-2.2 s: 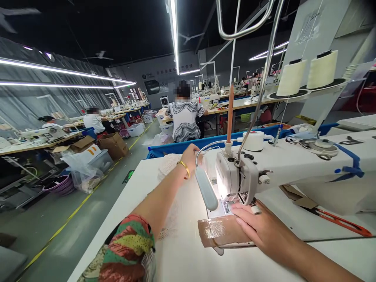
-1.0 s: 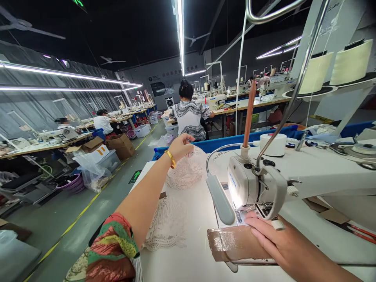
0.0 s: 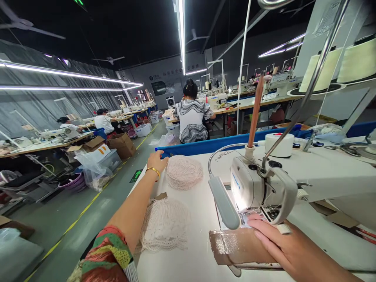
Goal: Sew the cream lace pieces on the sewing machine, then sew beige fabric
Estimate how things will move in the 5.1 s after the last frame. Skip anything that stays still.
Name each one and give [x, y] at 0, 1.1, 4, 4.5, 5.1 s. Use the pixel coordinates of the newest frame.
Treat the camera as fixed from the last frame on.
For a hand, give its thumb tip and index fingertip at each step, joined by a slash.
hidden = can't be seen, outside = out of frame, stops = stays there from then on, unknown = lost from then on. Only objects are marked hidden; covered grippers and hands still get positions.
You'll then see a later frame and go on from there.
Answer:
left hand: [169, 155]/[166, 153] [176, 179]/[178, 173] outside/[250, 281] [257, 249]/[246, 257] [257, 248]/[245, 247]
right hand: [261, 233]/[248, 225] [261, 236]/[248, 226] [254, 262]/[259, 262] [259, 250]/[257, 249] [260, 246]/[263, 253]

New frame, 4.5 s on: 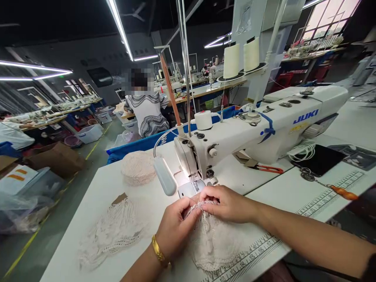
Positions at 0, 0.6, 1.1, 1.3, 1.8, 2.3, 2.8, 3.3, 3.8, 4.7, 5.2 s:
cream lace piece: [213, 237] [215, 237] [216, 253] [214, 238] [214, 228] [212, 218] [211, 215] [211, 213] [200, 197] [198, 198] [202, 198]
left hand: [202, 207]/[197, 217] [202, 206]/[195, 210] [211, 221]/[204, 235] [204, 209]/[193, 220] [200, 203]/[203, 209] [200, 204]/[202, 199] [200, 203]/[202, 197] [200, 203]/[202, 196] [189, 207]/[196, 214] [202, 200]/[200, 210] [204, 213]/[212, 220]
right hand: [203, 208]/[203, 207] [203, 204]/[206, 208] [206, 218]/[212, 222] [205, 204]/[207, 208] [206, 198]/[205, 202] [209, 192]/[203, 197] [209, 189]/[203, 193] [210, 190]/[204, 194] [211, 203]/[209, 208] [206, 186]/[211, 196] [207, 208]/[215, 212]

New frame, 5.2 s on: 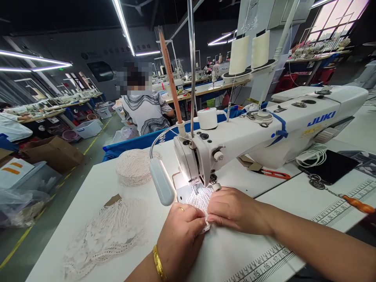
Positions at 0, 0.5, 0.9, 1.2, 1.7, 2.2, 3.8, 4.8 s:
cream lace piece: [201, 204] [198, 197] [198, 198] [198, 197] [197, 197] [194, 195] [200, 222] [202, 206]
left hand: [204, 222]/[212, 229] [198, 207]/[204, 215] [203, 199]/[199, 212] [202, 208]/[204, 218] [198, 215]/[207, 217] [194, 209]/[204, 211] [190, 205]/[193, 210] [199, 216]/[210, 217]
right hand: [208, 217]/[216, 220] [206, 200]/[215, 207] [207, 199]/[204, 205] [207, 205]/[210, 213] [212, 214]/[215, 217] [212, 204]/[211, 211] [210, 208]/[201, 213] unknown

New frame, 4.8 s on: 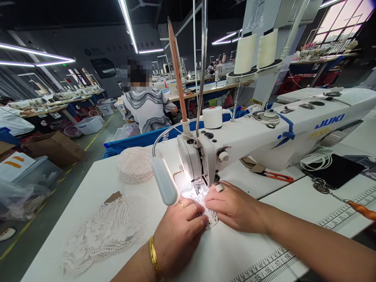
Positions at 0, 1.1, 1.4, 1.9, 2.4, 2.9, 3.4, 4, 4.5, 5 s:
cream lace piece: [203, 206] [190, 190] [185, 183] [186, 186] [184, 246] [198, 250] [210, 245] [209, 244] [217, 254] [227, 235]
left hand: [201, 216]/[211, 217] [193, 203]/[202, 205] [193, 198]/[199, 199] [190, 201]/[189, 188] [174, 206]/[171, 202] [188, 204]/[188, 214] [202, 214]/[202, 200] [192, 208]/[202, 210] [199, 218]/[206, 222] [198, 213]/[197, 216]

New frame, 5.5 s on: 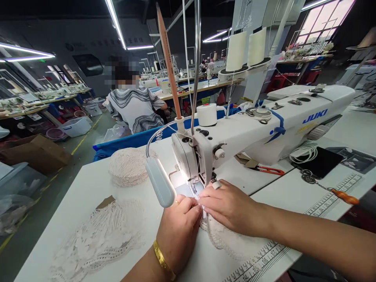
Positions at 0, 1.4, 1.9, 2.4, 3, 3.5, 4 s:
cream lace piece: [220, 229] [213, 214] [207, 203] [210, 204] [202, 200] stops
left hand: [198, 208]/[204, 212] [194, 201]/[200, 201] [191, 203]/[201, 199] [195, 197]/[196, 204] [197, 208]/[204, 212] [197, 209]/[204, 211] [193, 201]/[199, 203]
right hand: [208, 205]/[206, 211] [209, 192]/[201, 197] [208, 199]/[205, 206] [204, 192]/[203, 200] [205, 217]/[208, 212] [206, 212]/[209, 213] [205, 205]/[211, 206]

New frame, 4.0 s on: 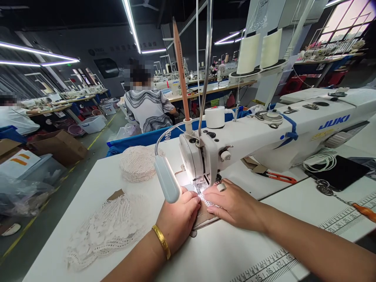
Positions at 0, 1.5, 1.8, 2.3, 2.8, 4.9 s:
cream lace piece: [206, 200] [202, 197] [201, 198] [200, 195] [194, 192] [141, 162]
left hand: [197, 201]/[203, 203] [198, 206]/[203, 205] [198, 207]/[202, 207] [198, 208]/[205, 210] [197, 211]/[207, 215] [124, 144]/[124, 144]
right hand: [208, 206]/[214, 208] [214, 204]/[214, 212] [215, 204]/[214, 212] [215, 203]/[212, 210] [215, 205]/[210, 211] [211, 198]/[206, 204]

